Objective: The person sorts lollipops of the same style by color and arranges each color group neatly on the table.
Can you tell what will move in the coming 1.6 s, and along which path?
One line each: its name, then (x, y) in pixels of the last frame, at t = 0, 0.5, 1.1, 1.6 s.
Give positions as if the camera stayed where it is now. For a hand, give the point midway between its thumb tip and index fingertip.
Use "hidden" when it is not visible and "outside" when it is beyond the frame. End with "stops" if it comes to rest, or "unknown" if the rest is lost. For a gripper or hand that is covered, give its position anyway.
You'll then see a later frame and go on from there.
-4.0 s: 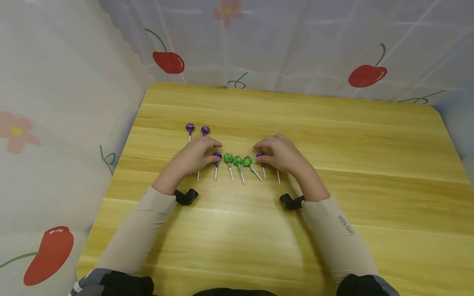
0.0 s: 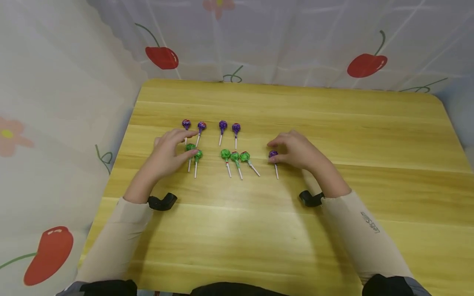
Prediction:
purple lollipop: (274, 160) (268, 144) (255, 132) (252, 132)
right hand: (270, 155) (265, 142) (254, 129) (250, 127)

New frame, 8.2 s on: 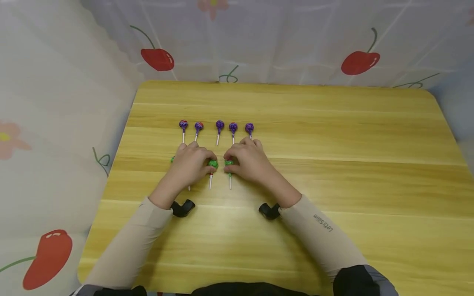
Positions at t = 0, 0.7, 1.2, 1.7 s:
green lollipop: hidden (246, 158) (246, 161) (255, 166)
right hand: (226, 164) (240, 156) (242, 159) (252, 164)

